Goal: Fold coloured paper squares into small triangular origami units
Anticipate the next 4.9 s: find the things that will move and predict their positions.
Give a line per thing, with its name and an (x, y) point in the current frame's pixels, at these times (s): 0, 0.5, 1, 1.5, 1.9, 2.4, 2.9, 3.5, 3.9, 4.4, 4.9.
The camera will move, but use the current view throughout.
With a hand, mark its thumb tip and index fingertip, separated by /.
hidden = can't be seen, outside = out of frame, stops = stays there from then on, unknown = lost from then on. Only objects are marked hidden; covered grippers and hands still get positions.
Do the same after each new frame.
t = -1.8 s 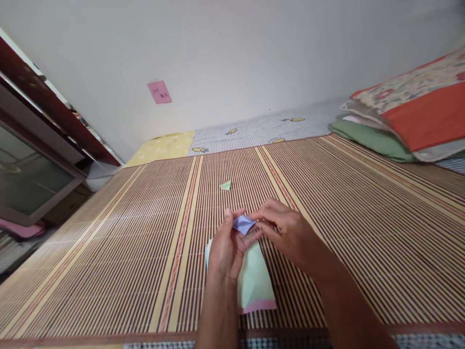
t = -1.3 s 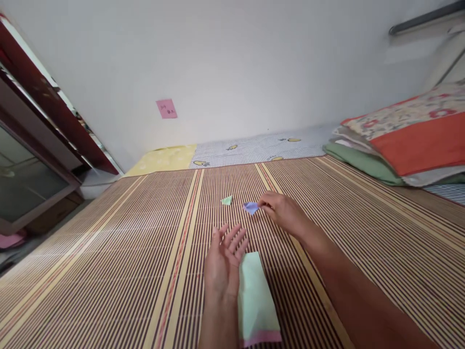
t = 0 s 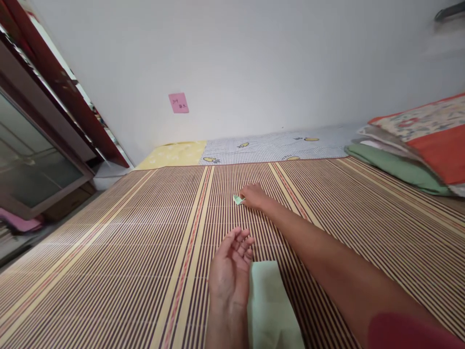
light green paper sheet: (270, 304) (270, 304) (270, 304) (270, 304) (270, 304) (270, 304) (254, 309) (252, 297) (276, 289) (283, 271) (297, 278)
left hand: (234, 234)/(239, 229) (237, 234)/(242, 231) (238, 235)/(243, 232) (238, 235)/(243, 232) (237, 234)/(243, 231) (196, 232)/(199, 227) (194, 232)/(197, 227) (199, 232)/(200, 228) (208, 223)/(223, 221) (262, 248)/(260, 247) (272, 251)/(271, 246)
right hand: (240, 201)/(239, 194) (243, 200)/(242, 193) (244, 196)/(244, 189) (263, 196)/(264, 192) (258, 190)/(261, 185) outside/(251, 302) outside/(250, 329) (248, 332)/(242, 317) (283, 287)/(271, 282) (284, 237)/(284, 239) (301, 239)/(296, 221)

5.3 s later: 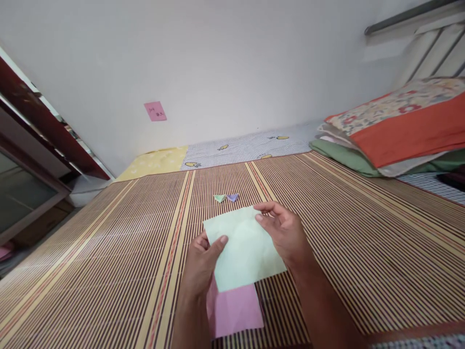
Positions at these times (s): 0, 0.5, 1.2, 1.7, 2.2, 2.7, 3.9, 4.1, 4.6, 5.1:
light green paper sheet: (243, 247) (232, 237) (245, 230) (236, 223) (240, 235) (248, 251) (238, 228) (234, 219) (222, 221) (223, 214)
left hand: (230, 236)/(228, 229) (210, 227)/(199, 213) (218, 233)/(229, 234) (226, 232)/(221, 227) (225, 231)/(225, 239) (251, 247)/(249, 246) (183, 225)/(197, 222) (227, 229)/(228, 224) (225, 226)/(226, 235) (225, 225)/(228, 222)
right hand: (255, 215)/(255, 210) (256, 213)/(252, 202) (261, 215)/(258, 215) (256, 227)/(250, 214) (257, 217)/(260, 224) (252, 222)/(252, 216) (259, 230)/(262, 235) (254, 224)/(257, 230) (260, 228)/(245, 215) (247, 225)/(248, 234)

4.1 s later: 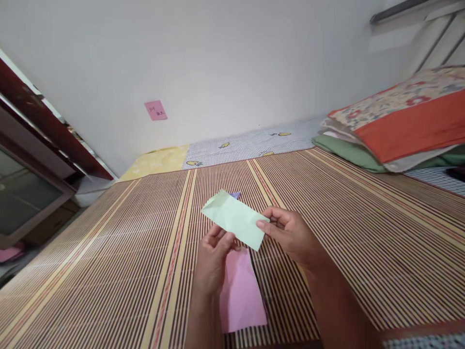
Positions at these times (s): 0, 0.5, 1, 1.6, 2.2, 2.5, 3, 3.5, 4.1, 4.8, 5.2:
light green paper sheet: (235, 219) (223, 220) (225, 214) (224, 217) (223, 217) (223, 217) (223, 218) (222, 219) (223, 219) (256, 216) (253, 243)
left hand: (229, 227)/(230, 222) (227, 224)/(228, 233) (226, 223)/(230, 220) (229, 223)/(227, 223) (222, 227)/(219, 224) (224, 228)/(220, 226) (223, 231)/(219, 228) (220, 232)/(216, 228) (224, 228)/(221, 227) (236, 223)/(244, 229) (243, 230)/(242, 228)
right hand: (256, 223)/(259, 228) (262, 226)/(247, 213) (249, 223)/(250, 232) (248, 224)/(251, 230) (247, 228)/(253, 233) (247, 226)/(254, 232) (247, 224)/(248, 223) (243, 226)/(246, 236) (244, 226)/(245, 230) (256, 219)/(254, 218) (253, 238)/(246, 237)

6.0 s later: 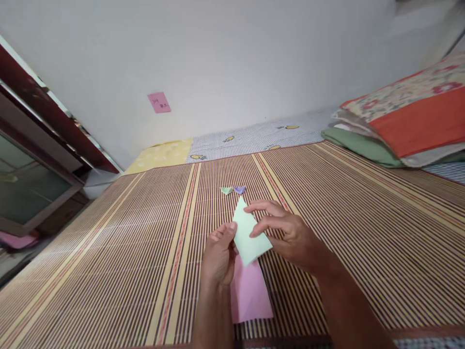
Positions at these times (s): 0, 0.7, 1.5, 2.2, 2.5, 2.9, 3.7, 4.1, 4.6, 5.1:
light green paper sheet: (249, 235) (242, 212) (247, 212) (249, 210) (249, 211) (248, 211) (250, 211) (239, 210) (239, 211) (254, 214)
left hand: (242, 222)/(241, 228) (238, 220)/(229, 223) (245, 217)/(243, 224) (249, 220)/(249, 226) (249, 219)/(250, 225) (253, 220)/(251, 227) (253, 220)/(251, 228) (244, 218)/(243, 225) (245, 220)/(244, 228) (263, 222)/(263, 223)
right hand: (258, 233)/(253, 243) (254, 217)/(257, 224) (257, 213)/(264, 222) (263, 215)/(269, 223) (263, 213)/(270, 222) (261, 215)/(267, 223) (261, 213)/(268, 219) (267, 207)/(273, 193) (254, 207)/(252, 220) (285, 193)/(272, 193)

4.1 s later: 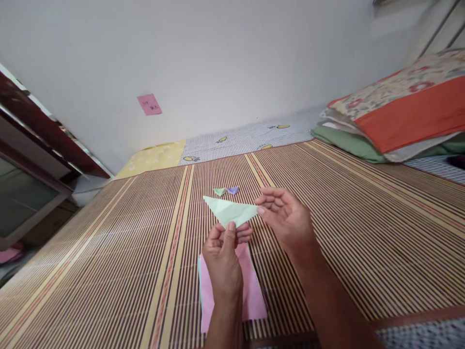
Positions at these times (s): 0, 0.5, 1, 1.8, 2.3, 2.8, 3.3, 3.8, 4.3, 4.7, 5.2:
light green paper sheet: (230, 211) (231, 212) (245, 214) (239, 229) (239, 234) (228, 229) (223, 230) (228, 229) (232, 229) (241, 235) (251, 243)
left hand: (236, 220)/(235, 227) (236, 221)/(236, 230) (254, 222)/(255, 223) (239, 223)/(238, 226) (240, 223)/(239, 226) (227, 222)/(224, 226) (224, 221)/(222, 225) (229, 224)/(226, 226) (239, 227)/(239, 225) (249, 235)/(243, 221) (251, 242)/(249, 225)
right hand: (258, 207)/(263, 194) (245, 208)/(244, 221) (275, 192)/(263, 193) (236, 230)/(235, 231) (247, 207)/(238, 219) (229, 233)/(236, 243) (234, 244)/(237, 242) (231, 241)/(231, 240) (257, 214)/(254, 217) (251, 227)/(250, 236) (250, 232)/(251, 244)

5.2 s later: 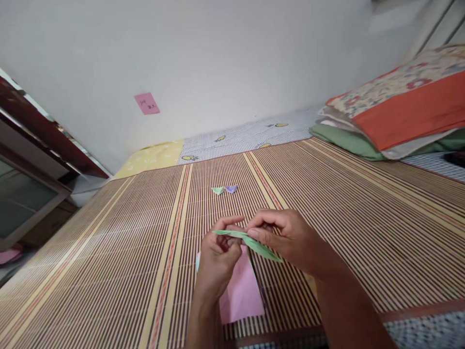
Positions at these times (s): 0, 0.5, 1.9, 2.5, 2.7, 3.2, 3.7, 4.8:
light green paper sheet: (247, 241) (251, 244) (249, 242) (259, 223) (257, 234) (246, 236) (245, 241) (223, 221)
left hand: (247, 240)/(246, 223) (248, 241)/(249, 222) (245, 237)/(241, 212) (252, 242)/(239, 202) (253, 240)/(251, 212) (239, 218)/(244, 226) (237, 220)/(238, 224) (211, 221)/(213, 212)
right hand: (246, 230)/(247, 242) (248, 230)/(246, 241) (257, 240)/(244, 245) (254, 216)/(260, 221) (249, 227)/(252, 226) (251, 219)/(246, 229) (247, 224)/(238, 228) (234, 219)/(236, 229)

